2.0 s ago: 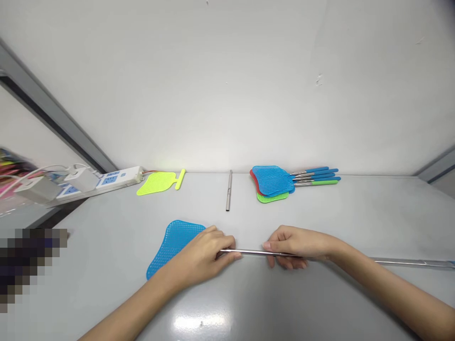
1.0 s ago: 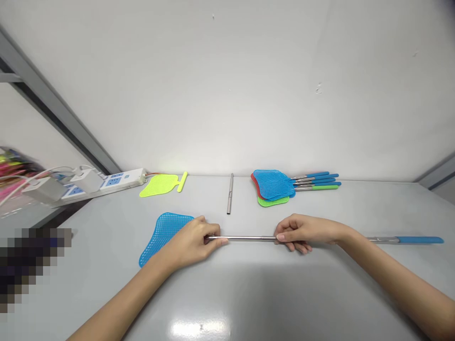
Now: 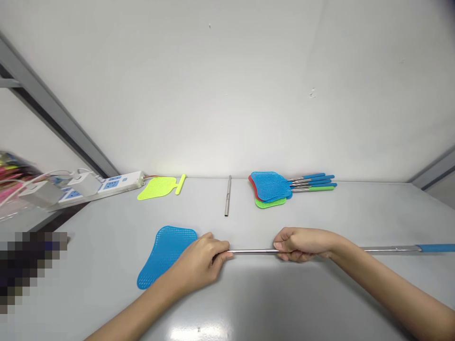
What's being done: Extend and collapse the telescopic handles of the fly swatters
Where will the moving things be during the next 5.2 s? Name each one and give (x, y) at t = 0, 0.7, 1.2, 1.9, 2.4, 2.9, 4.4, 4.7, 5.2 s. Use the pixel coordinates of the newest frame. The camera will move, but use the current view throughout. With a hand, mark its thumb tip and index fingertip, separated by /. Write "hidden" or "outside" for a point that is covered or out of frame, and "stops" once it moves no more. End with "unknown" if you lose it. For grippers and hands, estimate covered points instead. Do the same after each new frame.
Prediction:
blue telescopic fly swatter: (259, 251) (261, 260) (262, 265) (261, 256) (259, 256) stops
left hand: (231, 252)/(219, 266) (237, 263)/(225, 277) (243, 267)/(231, 281) (243, 258)/(227, 269) stops
right hand: (276, 250)/(288, 260) (277, 262)/(287, 267) (273, 265)/(284, 275) (269, 254)/(270, 271) (268, 252)/(269, 270) (268, 259)/(267, 271) stops

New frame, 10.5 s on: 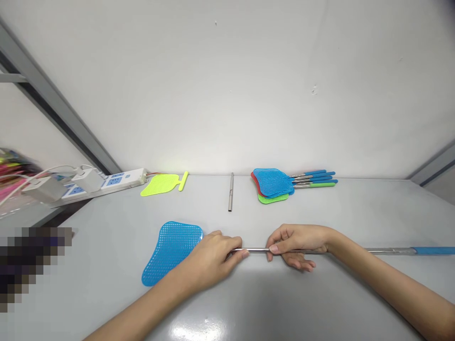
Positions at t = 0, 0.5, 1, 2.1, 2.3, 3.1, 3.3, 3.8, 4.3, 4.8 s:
blue telescopic fly swatter: (263, 250) (263, 246) (259, 243) (260, 246) (256, 241) (257, 233) (256, 236) (257, 242) (260, 247) (263, 251)
left hand: (247, 251)/(234, 261) (242, 246)/(229, 256) (241, 244)/(227, 257) (251, 249)/(235, 257) (242, 243)/(231, 253) (229, 234)/(213, 246) (231, 237)/(215, 247) (234, 244)/(219, 251) (240, 249)/(222, 255) (242, 254)/(225, 258)
right hand: (273, 251)/(270, 262) (274, 255)/(273, 258) (267, 242)/(280, 254) (273, 250)/(281, 261) (281, 246)/(291, 249) (284, 232)/(302, 242) (284, 236)/(300, 242) (291, 246)/(299, 245) (291, 252)/(295, 250) (290, 258)/(292, 255)

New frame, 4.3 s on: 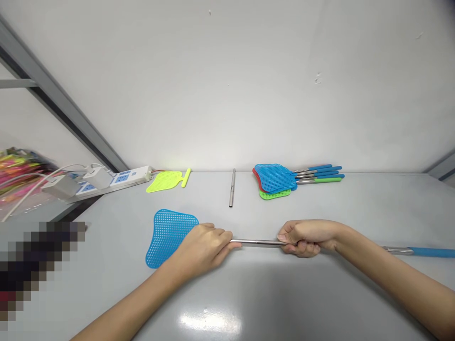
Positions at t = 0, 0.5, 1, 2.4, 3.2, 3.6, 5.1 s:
blue telescopic fly swatter: (259, 242) (262, 246) (263, 252) (252, 219) (252, 215) (254, 220) (265, 231)
left hand: (239, 244)/(222, 250) (241, 249)/(225, 252) (244, 254)/(227, 257) (222, 222)/(222, 221) (188, 190)/(181, 192) (191, 193)/(181, 198) (199, 197)/(189, 201)
right hand: (290, 248)/(295, 247) (289, 254)/(291, 251) (288, 262)/(288, 260) (286, 223)/(299, 231) (286, 221)/(295, 229) (285, 223)/(297, 234) (284, 234)/(299, 239)

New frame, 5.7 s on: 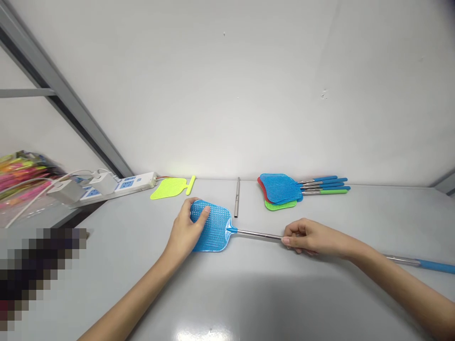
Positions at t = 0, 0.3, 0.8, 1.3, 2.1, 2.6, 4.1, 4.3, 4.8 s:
blue telescopic fly swatter: (274, 237) (283, 236) (288, 237) (290, 245) (289, 251) (287, 257) (288, 266) (287, 270) (288, 271)
left hand: (208, 207)/(202, 199) (221, 214)/(223, 199) (220, 215)/(209, 191) (240, 239)/(243, 233) (248, 244)/(246, 245) (251, 251)/(249, 252) (251, 254)/(253, 250) (253, 260)/(255, 257) (256, 262)/(258, 258)
right hand: (282, 245)/(292, 251) (287, 241)/(298, 252) (291, 243)/(309, 254) (295, 247)/(314, 260) (289, 251)/(303, 271) (285, 258)/(302, 277) (288, 266)/(300, 286) (288, 270)/(300, 290) (283, 271)/(297, 291)

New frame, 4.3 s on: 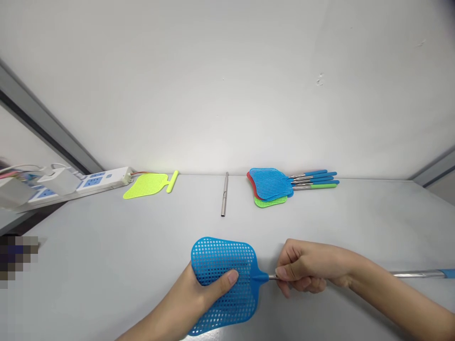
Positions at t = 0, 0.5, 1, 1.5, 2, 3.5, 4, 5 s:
blue telescopic fly swatter: (277, 277) (278, 278) (274, 252) (272, 254) (279, 268) (246, 235) (264, 254) (270, 287)
left hand: (240, 269)/(243, 263) (242, 272)/(246, 263) (220, 242)/(230, 242) (225, 244)/(230, 241) (233, 260)/(239, 249) (173, 218)/(162, 211) (228, 258)/(227, 264) (242, 292)/(239, 296)
right hand: (278, 276)/(291, 298) (273, 278)/(288, 300) (278, 257)/(286, 270) (275, 256)/(290, 270) (279, 267)/(302, 283) (334, 252)/(342, 256) (335, 259)/(344, 264) (293, 286)/(312, 307)

